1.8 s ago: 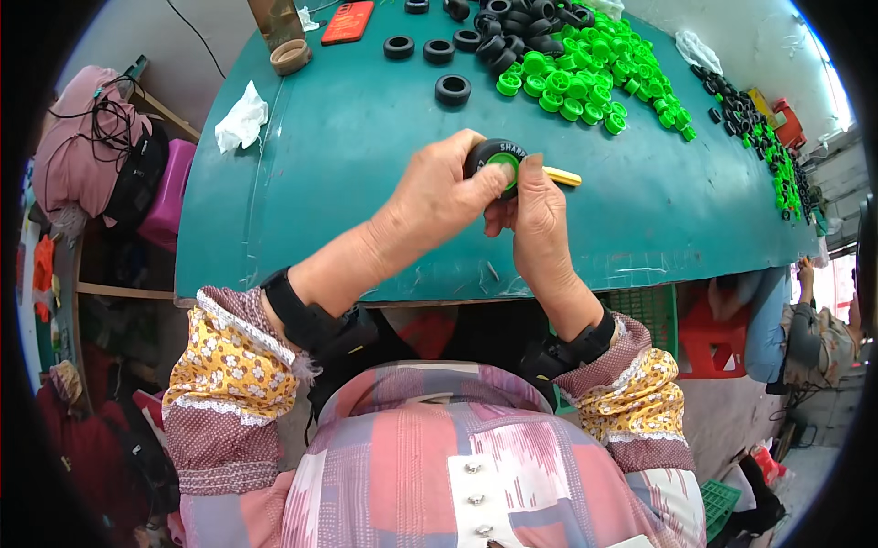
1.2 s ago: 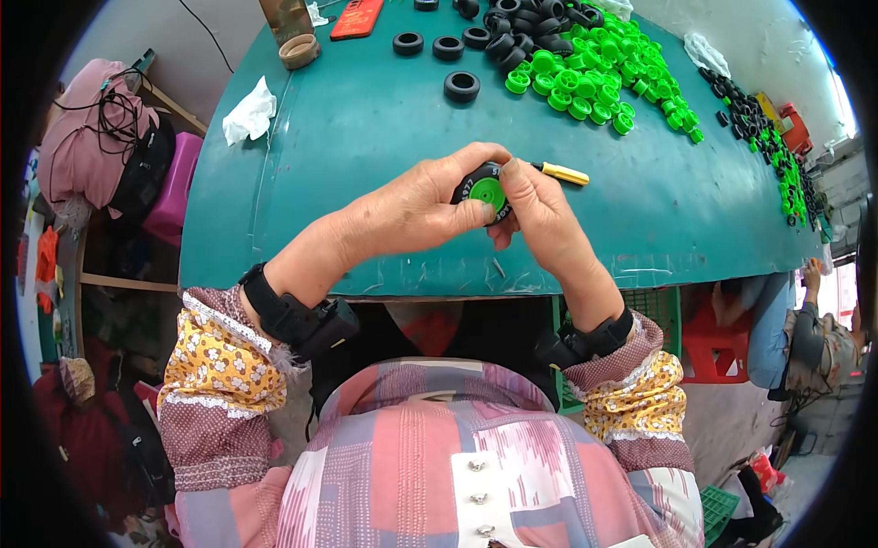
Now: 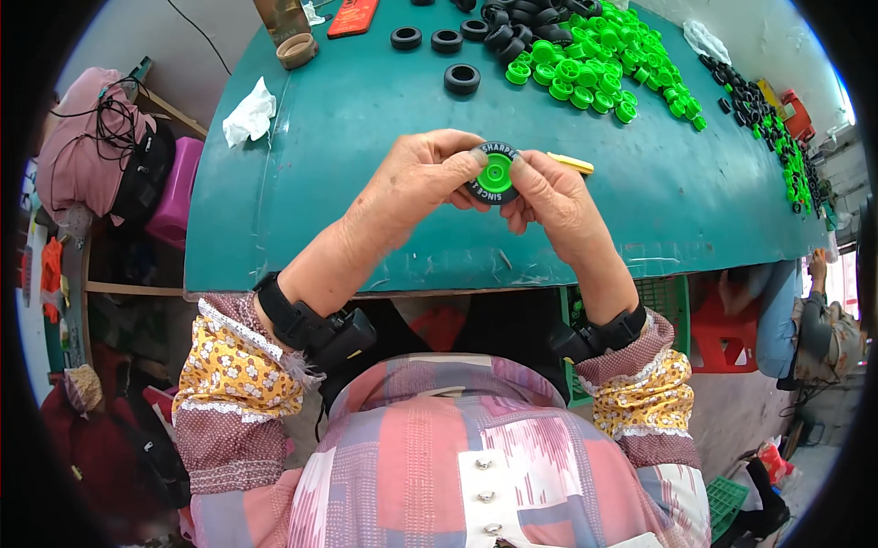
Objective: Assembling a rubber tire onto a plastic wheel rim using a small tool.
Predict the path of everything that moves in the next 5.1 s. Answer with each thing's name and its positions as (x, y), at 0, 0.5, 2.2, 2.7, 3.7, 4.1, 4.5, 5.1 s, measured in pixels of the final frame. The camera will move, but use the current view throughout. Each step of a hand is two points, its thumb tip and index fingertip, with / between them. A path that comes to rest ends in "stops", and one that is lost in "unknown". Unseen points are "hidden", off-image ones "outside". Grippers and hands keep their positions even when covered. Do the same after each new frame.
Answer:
black toy tire with green rim: (494, 173) (488, 190) (505, 214) (480, 130) (449, 123) (454, 141) (466, 153) (443, 152)
yellow-handled screwdriver: (553, 159) (553, 159) (553, 159) (553, 159) (543, 161) (534, 159) (526, 187) (496, 171)
left hand: (483, 152)/(495, 155) (471, 164)/(485, 175) (501, 218)/(502, 214) (470, 118)/(487, 129) (424, 106)/(455, 110) (464, 150)/(476, 119) (484, 176)/(490, 132) (471, 167)/(470, 130)
right hand: (520, 156)/(494, 171) (517, 168)/(492, 187) (529, 201)/(511, 215) (484, 135)/(487, 143) (548, 177)/(550, 162) (517, 176)/(510, 145) (508, 199)/(500, 153) (494, 183)/(481, 142)

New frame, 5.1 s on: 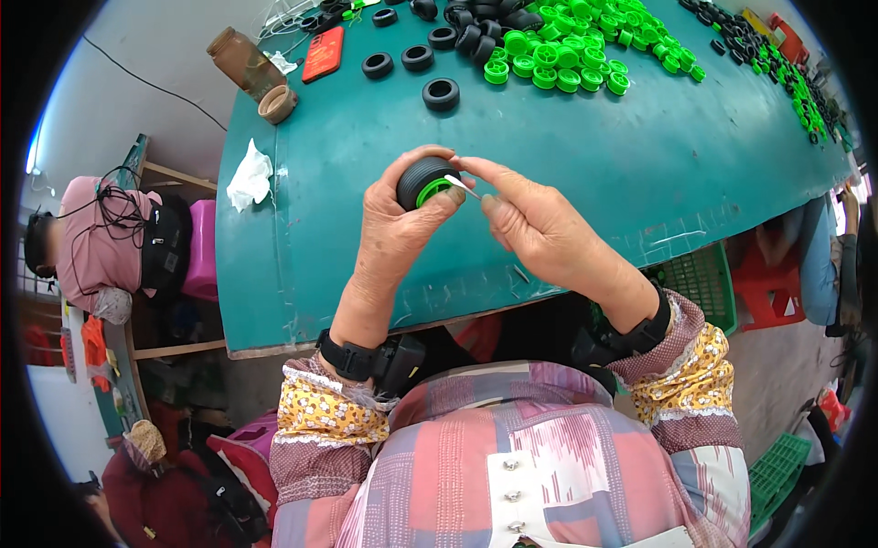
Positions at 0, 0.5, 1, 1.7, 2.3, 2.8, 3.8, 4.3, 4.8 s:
black toy tire with green rim: (429, 185) (433, 198) (450, 204) (457, 197) (464, 192) (468, 186) (472, 196) (467, 196) (465, 200)
left hand: (460, 193)/(451, 156) (451, 203)/(451, 168) (461, 205)/(459, 170) (480, 207)/(475, 183) (477, 200)/(468, 175) (484, 197)/(473, 178) (486, 209)/(477, 195) (484, 206)/(477, 183) (484, 209)/(472, 180)
right hand: (484, 208)/(463, 166) (494, 219)/(470, 180) (485, 218)/(470, 182) (487, 209)/(470, 166) (490, 204)/(476, 168) (496, 207)/(482, 169) (498, 218)/(486, 183) stops

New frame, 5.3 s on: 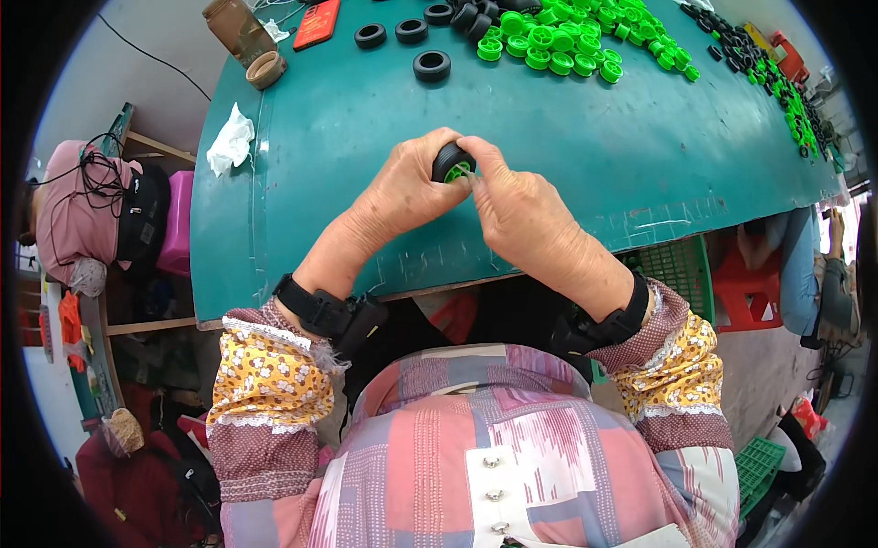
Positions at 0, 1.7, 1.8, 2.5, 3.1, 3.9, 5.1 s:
black toy tire with green rim: (454, 164) (467, 163) (467, 164) (500, 173) (485, 184) (485, 216) (482, 173)
yellow-handled screwdriver: (472, 178) (556, 123) stops
left hand: (463, 180)/(462, 152) (477, 158)/(476, 141) (477, 156)/(476, 138) (506, 183)/(519, 185) (491, 186)/(510, 194) (488, 213)/(498, 216) (471, 168)/(482, 173)
right hand: (480, 185)/(471, 145) (479, 189)/(468, 123) (477, 196)/(466, 122) (478, 214)/(485, 126) (471, 222)/(472, 148) (476, 260)/(454, 180) (477, 208)/(486, 142)

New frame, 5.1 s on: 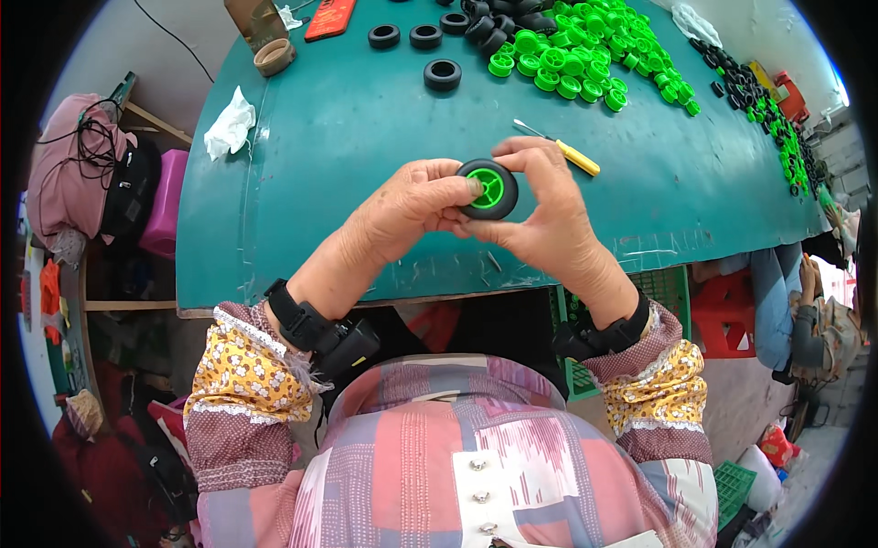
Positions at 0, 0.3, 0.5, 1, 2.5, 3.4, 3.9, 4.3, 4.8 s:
black toy tire with green rim: (486, 189) (488, 210) (500, 190) (489, 228) (513, 214) (433, 174) (402, 116) (419, 132) (425, 155)
yellow-handled screwdriver: (561, 147) (561, 147) (561, 147) (561, 147) (561, 147) (555, 144) (493, 116) (474, 149) (477, 183)
left hand: (476, 183)/(484, 189) (478, 202)/(482, 207) (488, 208)/(496, 214) (476, 228)/(479, 239) (498, 221)/(483, 207) (441, 179)/(435, 173) (420, 116)/(418, 101) (441, 138)/(440, 119) (434, 168)/(435, 131)
right hand: (477, 223)/(493, 159) (475, 237)/(482, 166) (482, 216)/(498, 146) (485, 273)/(486, 203) (506, 244)/(527, 192) (557, 153)/(566, 134) (475, 114)/(466, 94) (472, 153)/(448, 129) (480, 191)/(457, 152)

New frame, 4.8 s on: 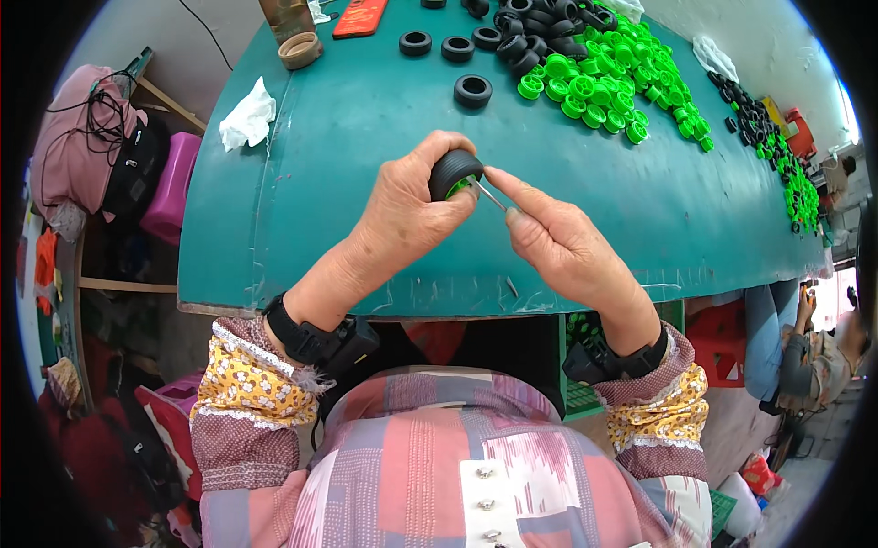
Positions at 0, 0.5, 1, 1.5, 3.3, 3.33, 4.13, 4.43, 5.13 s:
black toy tire with green rim: (457, 177) (461, 185) (480, 189) (454, 214) (515, 189) (516, 184) (533, 165) (518, 189) (531, 230)
yellow-handled screwdriver: (508, 211) (511, 222) (519, 220) (567, 168) (575, 177) stops
left hand: (465, 191)/(470, 153) (474, 189)/(478, 149) (508, 202)/(504, 162) (469, 210)/(475, 207) (502, 188)/(512, 192) (503, 183)/(513, 187) (523, 170)/(535, 181) (514, 190)/(519, 195) (541, 266)/(527, 201)
right hand: (511, 221)/(491, 178) (511, 235)/(490, 192) (522, 230)/(508, 182) (567, 180)/(570, 168) (533, 206)/(520, 187) (527, 215)/(519, 179) (497, 193)/(527, 137) (507, 237)/(515, 155) (524, 253)/(549, 199)

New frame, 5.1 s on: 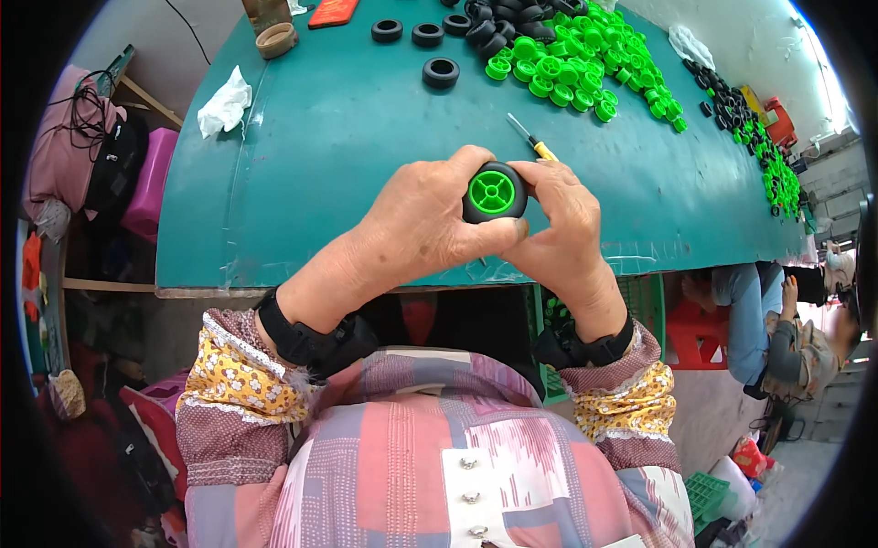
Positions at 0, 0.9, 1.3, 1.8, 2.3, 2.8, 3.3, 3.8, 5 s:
black toy tire with green rim: (494, 195) (510, 203) (499, 202) (467, 214) (476, 221) (480, 224) (468, 230) (493, 229) (491, 221)
left hand: (506, 229)/(489, 167) (505, 198)/(505, 186) (487, 189)/(483, 185) (479, 202)/(486, 196) (489, 197)/(484, 201) (490, 198)/(487, 200) (476, 191)/(479, 211) (483, 183)/(498, 203) (505, 250)/(497, 217)
right hand: (488, 219)/(509, 161) (541, 197)/(516, 173) (530, 195)/(505, 186) (491, 209)/(494, 235) (480, 227)/(491, 254) (491, 225)/(502, 263) (512, 225)/(514, 230) (478, 272)/(496, 202) (478, 253)/(498, 187)

